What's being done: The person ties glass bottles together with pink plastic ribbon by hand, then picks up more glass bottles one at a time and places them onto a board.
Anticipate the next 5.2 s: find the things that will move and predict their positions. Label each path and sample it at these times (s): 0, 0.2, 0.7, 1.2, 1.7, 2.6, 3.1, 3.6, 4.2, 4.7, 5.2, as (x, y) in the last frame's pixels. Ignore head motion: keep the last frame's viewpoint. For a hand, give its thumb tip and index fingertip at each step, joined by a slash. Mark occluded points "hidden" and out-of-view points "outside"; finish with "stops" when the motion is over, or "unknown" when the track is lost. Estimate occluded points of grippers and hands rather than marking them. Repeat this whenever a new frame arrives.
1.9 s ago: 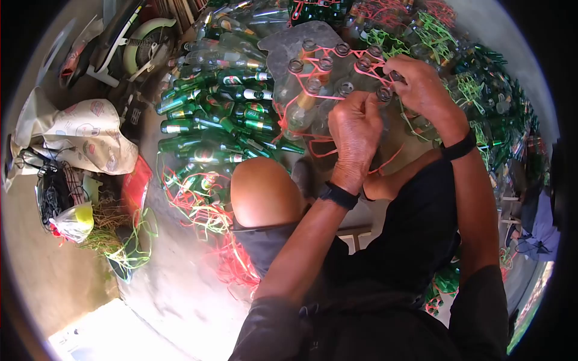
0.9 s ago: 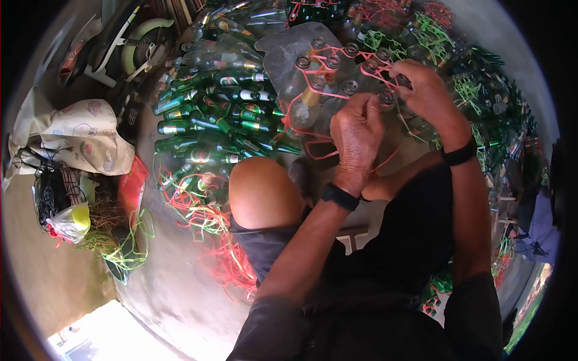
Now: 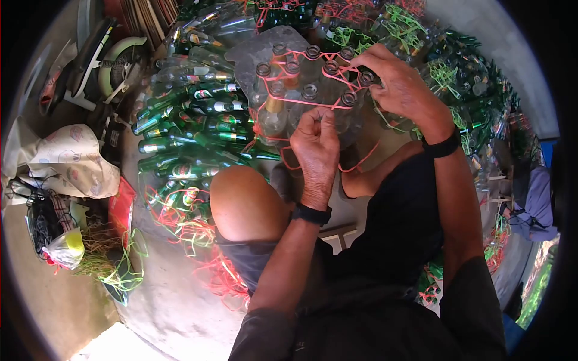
pink plastic ribbon: (323, 106) (323, 106) (324, 105) (320, 105) (320, 103) (328, 97) (329, 93) (329, 94) (330, 97) (328, 99) (321, 102)
left hand: (331, 112)/(330, 112) (329, 111)/(330, 112) (327, 107)/(328, 110) (321, 107)/(325, 119) (322, 108)/(324, 123) (326, 105)/(330, 119) (327, 103)/(332, 112) (326, 104)/(332, 114) (327, 107)/(334, 117) (323, 110)/(330, 116) (315, 117)/(323, 124)
right hand: (375, 83)/(359, 68) (375, 73)/(358, 66) (342, 95)/(334, 96) (339, 98)/(328, 107) (340, 99)/(338, 98) (349, 77)/(349, 74) (344, 58)/(352, 51) (336, 54)/(337, 50) (326, 52)/(332, 54) (328, 57)/(335, 61) (330, 49)/(336, 49)

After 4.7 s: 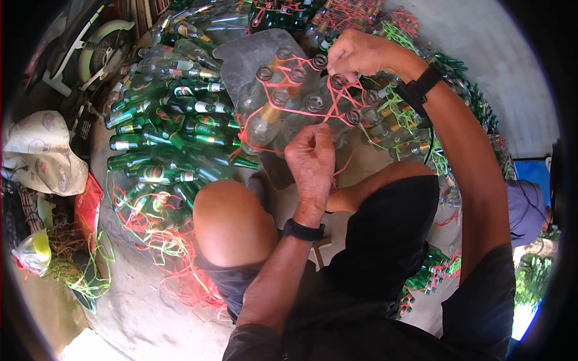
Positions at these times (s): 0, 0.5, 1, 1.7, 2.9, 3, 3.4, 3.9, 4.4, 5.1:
pink plastic ribbon: (329, 115) (324, 118) (322, 119) (321, 117) (316, 111) (316, 111) (315, 114) (317, 114) (315, 114) (300, 115)
left hand: (324, 126)/(330, 133) (314, 132)/(321, 140) (311, 133)/(318, 139) (309, 128)/(307, 132) (303, 92)/(299, 89) (300, 94)/(297, 91) (289, 99)/(289, 98) (294, 106)/(292, 103) (291, 111)/(292, 104) (291, 118)/(289, 111)
right hand: (335, 71)/(340, 75) (344, 64)/(349, 64) (340, 118)/(344, 111) (342, 114)/(347, 111) (342, 117)/(348, 116) (341, 117)/(348, 116) (341, 115)/(345, 117) (341, 115)/(346, 117) (340, 113)/(344, 114) (340, 113)/(341, 114)

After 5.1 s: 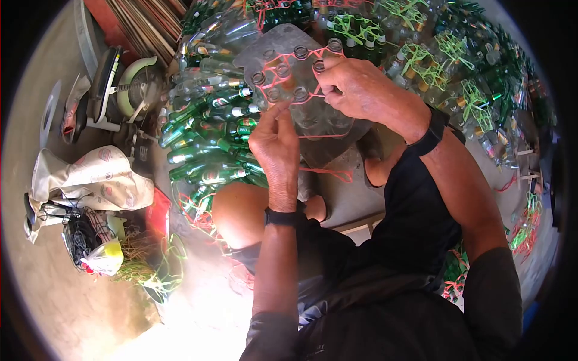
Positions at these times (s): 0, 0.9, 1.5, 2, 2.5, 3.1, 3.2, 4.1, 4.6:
left hand: (286, 107)/(286, 101) (288, 105)/(291, 112) (291, 104)/(298, 111) stops
right hand: (329, 89)/(332, 90) (295, 86)/(290, 88) (292, 94)/(293, 102) (292, 99)/(291, 103) (296, 95)/(295, 98) (297, 99)/(296, 102) (295, 99)/(291, 103) (301, 85)/(289, 89) (301, 77)/(291, 77)

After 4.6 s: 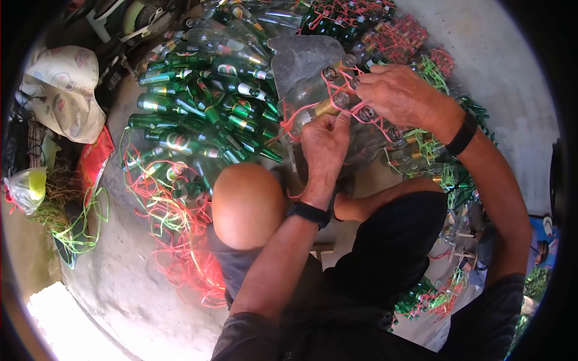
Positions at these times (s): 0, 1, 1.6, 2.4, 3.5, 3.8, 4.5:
left hand: (346, 113)/(341, 130) (349, 114)/(344, 124) (348, 112)/(345, 119) (346, 115)/(346, 121) (339, 129)/(341, 135) (336, 128)/(337, 135) (329, 131)/(332, 139)
right hand: (376, 103)/(369, 97) (374, 81)/(378, 79) (367, 74)/(368, 69) (357, 69)/(359, 66) (367, 69)/(358, 73) (365, 67)/(364, 65) (332, 121)/(332, 135)

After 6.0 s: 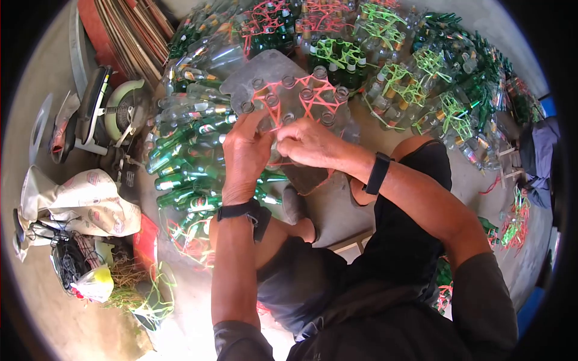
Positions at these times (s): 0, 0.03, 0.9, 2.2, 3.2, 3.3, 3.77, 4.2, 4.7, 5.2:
pink plastic ribbon: (276, 125) (277, 124) (298, 123) (296, 121) (292, 108) (291, 107) (292, 110) (297, 114) stops
left hand: (270, 135)/(269, 113) (270, 134)/(269, 113) (295, 133)/(288, 118) (296, 129)/(294, 120) (293, 120)/(293, 119) (293, 121)/(294, 119) stops
right hand: (285, 146)/(290, 151) (285, 146)/(291, 150) (308, 145)/(315, 149) (305, 116)/(313, 121) (300, 104)/(305, 109) (299, 104)/(304, 110) (305, 103)/(310, 102) (299, 104)/(301, 105) (296, 113)/(293, 106) (302, 105)/(301, 99)

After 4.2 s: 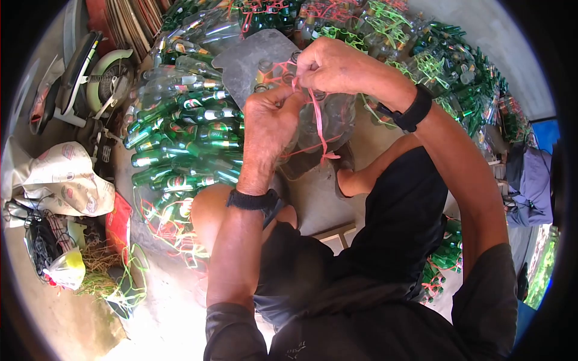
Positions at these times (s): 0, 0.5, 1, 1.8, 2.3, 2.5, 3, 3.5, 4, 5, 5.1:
right hand: (308, 80)/(309, 82) (303, 89)/(302, 82) (309, 82)/(309, 76) (307, 84)/(306, 80) (304, 90)/(304, 90) (305, 89)/(309, 91) (302, 91)/(303, 93) (304, 91)/(301, 94) (302, 89)/(294, 91) (304, 84)/(298, 86) (307, 82)/(301, 82)

